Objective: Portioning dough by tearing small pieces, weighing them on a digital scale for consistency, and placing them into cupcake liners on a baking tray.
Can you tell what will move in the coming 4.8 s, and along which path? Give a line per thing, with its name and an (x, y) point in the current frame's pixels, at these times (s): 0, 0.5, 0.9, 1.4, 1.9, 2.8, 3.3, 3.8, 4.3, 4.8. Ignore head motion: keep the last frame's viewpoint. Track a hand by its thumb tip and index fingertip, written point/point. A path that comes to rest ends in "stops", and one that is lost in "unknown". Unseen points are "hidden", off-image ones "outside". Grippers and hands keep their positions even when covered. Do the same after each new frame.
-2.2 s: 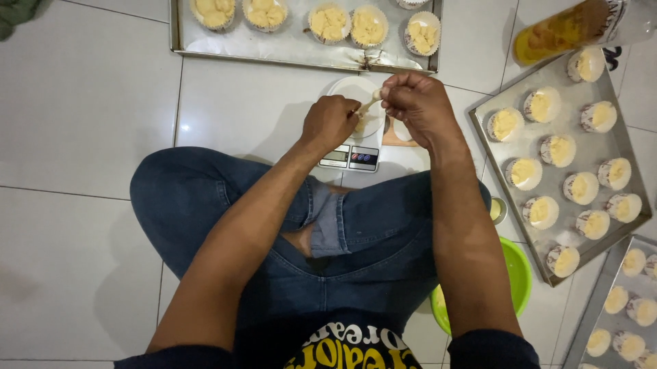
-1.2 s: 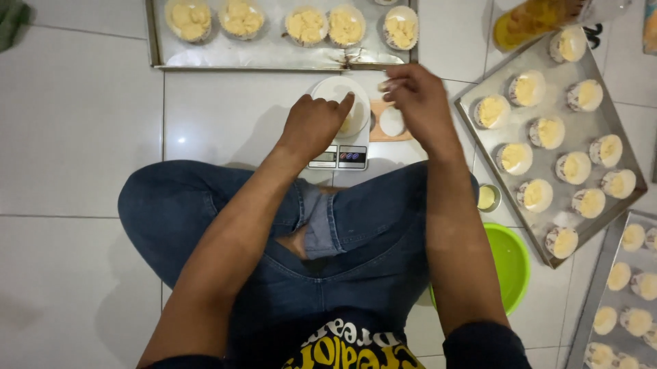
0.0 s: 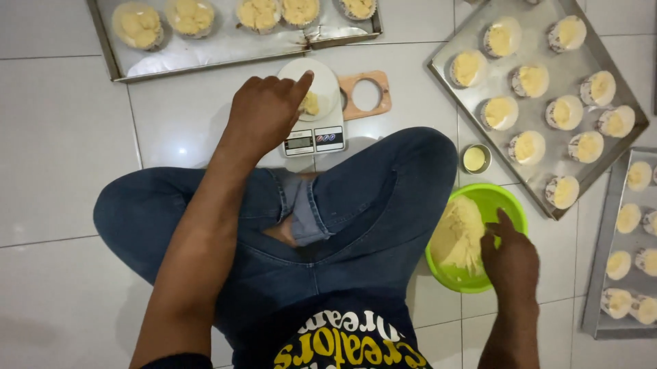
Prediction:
small piece of yellow dough: (309, 104) (309, 104) (311, 101) (313, 90) (312, 73) (295, 68) (301, 51) (310, 63) (301, 48) (318, 54)
left hand: (295, 107)/(304, 72) (283, 98)/(289, 64) (275, 92)/(280, 73) (287, 104)/(289, 87) (302, 84)/(303, 72) (294, 69)/(297, 61) (293, 61)/(293, 45) (296, 69)/(296, 49) (292, 57)/(288, 42) (310, 63)/(296, 39)
right hand: (489, 239)/(496, 216) (497, 169)/(496, 153) (320, 111)/(311, 84) (316, 100)/(314, 87) (318, 100)/(314, 66) (301, 77)/(296, 71) (334, 54)/(329, 36) (326, 67)/(324, 41) (343, 60)/(326, 25) (327, 66)/(325, 43)

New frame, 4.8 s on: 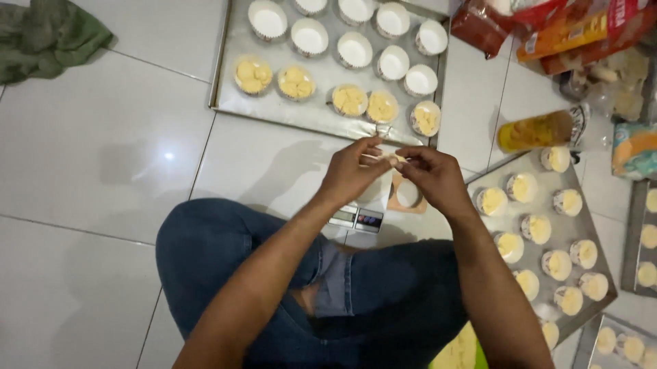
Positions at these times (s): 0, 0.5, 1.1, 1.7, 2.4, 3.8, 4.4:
small piece of yellow dough: (395, 159) (419, 79) (408, 76) (415, 85) stops
small piece of yellow dough: hidden hidden hidden hidden hidden outside (485, 245)
left hand: (391, 165)/(380, 143) (375, 153)/(368, 120) (369, 151)/(367, 123) (376, 159)/(382, 137) outside/(533, 368) (478, 367)/(476, 365) (443, 259)/(445, 258)
right hand: (399, 170)/(402, 153) (419, 86)/(421, 74) (411, 76)/(412, 61) (526, 218)/(534, 208) (457, 354)/(461, 346) outside (482, 268)/(509, 232)

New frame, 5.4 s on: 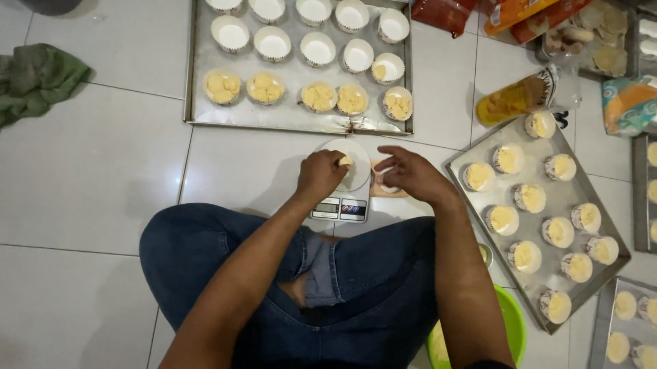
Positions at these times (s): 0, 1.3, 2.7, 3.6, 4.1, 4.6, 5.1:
left hand: (344, 168)/(345, 161) (331, 144)/(331, 131) (344, 150)/(345, 139) (346, 159)/(347, 147) (350, 161)/(355, 155) (351, 168)/(351, 158) (349, 163)/(353, 159)
right hand: (385, 182)/(380, 151) (381, 158)/(372, 131) (486, 317)/(494, 304) (595, 344)/(593, 335) (402, 184)/(407, 141) (360, 160)/(359, 140) (356, 157)/(357, 151)

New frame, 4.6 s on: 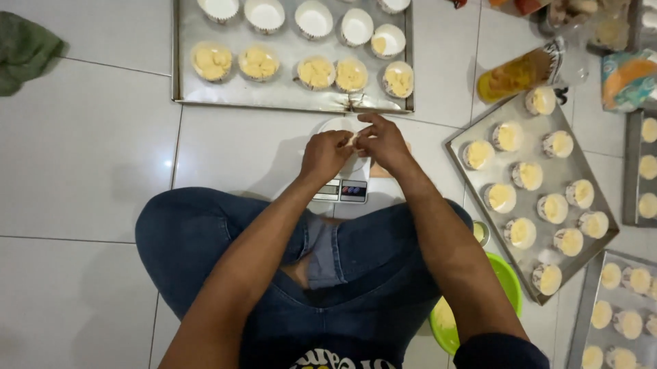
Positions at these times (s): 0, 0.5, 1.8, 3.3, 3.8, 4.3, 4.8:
left hand: (351, 149)/(351, 138) (349, 144)/(353, 140) (349, 149)/(341, 121) (338, 149)/(350, 143) (334, 153)/(341, 150) (337, 150)/(348, 145) (341, 152)/(346, 148)
right hand: (360, 141)/(359, 119) (356, 137)/(357, 131) (364, 150)/(354, 146) (360, 149)/(360, 111) (367, 134)/(367, 113) (362, 137)/(357, 123) (391, 113)/(385, 97)

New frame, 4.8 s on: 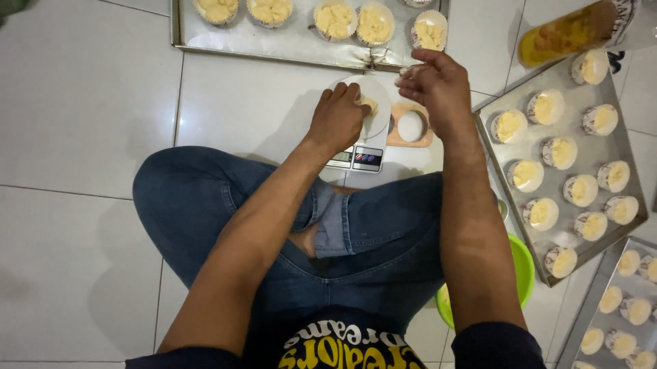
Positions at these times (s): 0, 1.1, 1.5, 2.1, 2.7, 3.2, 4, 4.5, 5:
left hand: (358, 117)/(364, 112) (358, 114)/(365, 110) (349, 105)/(360, 96) (347, 98)/(357, 91) (360, 99)/(359, 96) (355, 107)/(361, 96) (343, 114)/(360, 105) (340, 96)/(353, 82) (341, 96)/(352, 82)
right hand: (420, 73)/(414, 54) (384, 101)/(378, 77) (385, 104)/(381, 82) (390, 98)/(382, 70) (392, 98)/(377, 64) (395, 103)/(378, 79) (385, 109)/(374, 79) (386, 101)/(377, 77) (394, 91)/(386, 69)

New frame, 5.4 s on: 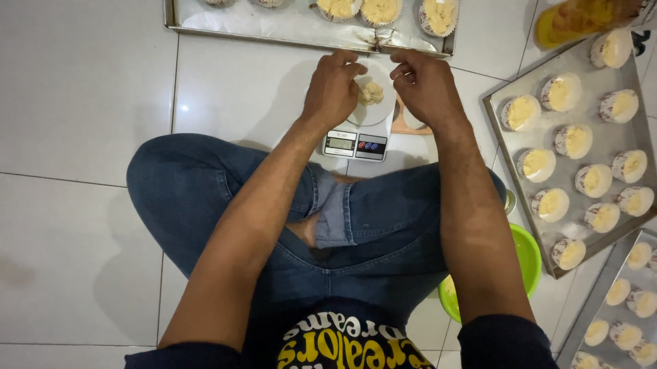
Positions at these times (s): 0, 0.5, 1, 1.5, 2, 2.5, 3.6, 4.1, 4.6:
small piece of yellow dough: (371, 93) (371, 93) (368, 89) (368, 88) (385, 68) (367, 69) (362, 50) (388, 67) (428, 34)
left hand: (348, 87)/(363, 72) (340, 118)/(343, 118) (341, 140)/(342, 137) (342, 119)/(344, 121) (349, 122)/(348, 117) (363, 81)/(361, 76) (359, 64)/(365, 49) (382, 84)/(390, 55) (387, 61)/(362, 5)
right hand: (403, 80)/(394, 60) (392, 100)/(390, 57) (368, 101)/(374, 51) (376, 96)/(373, 52) (395, 76)/(412, 23) (380, 85)/(404, 24) (436, 62)/(430, 19) (398, 66)/(410, 40) (440, 26)/(455, 6)

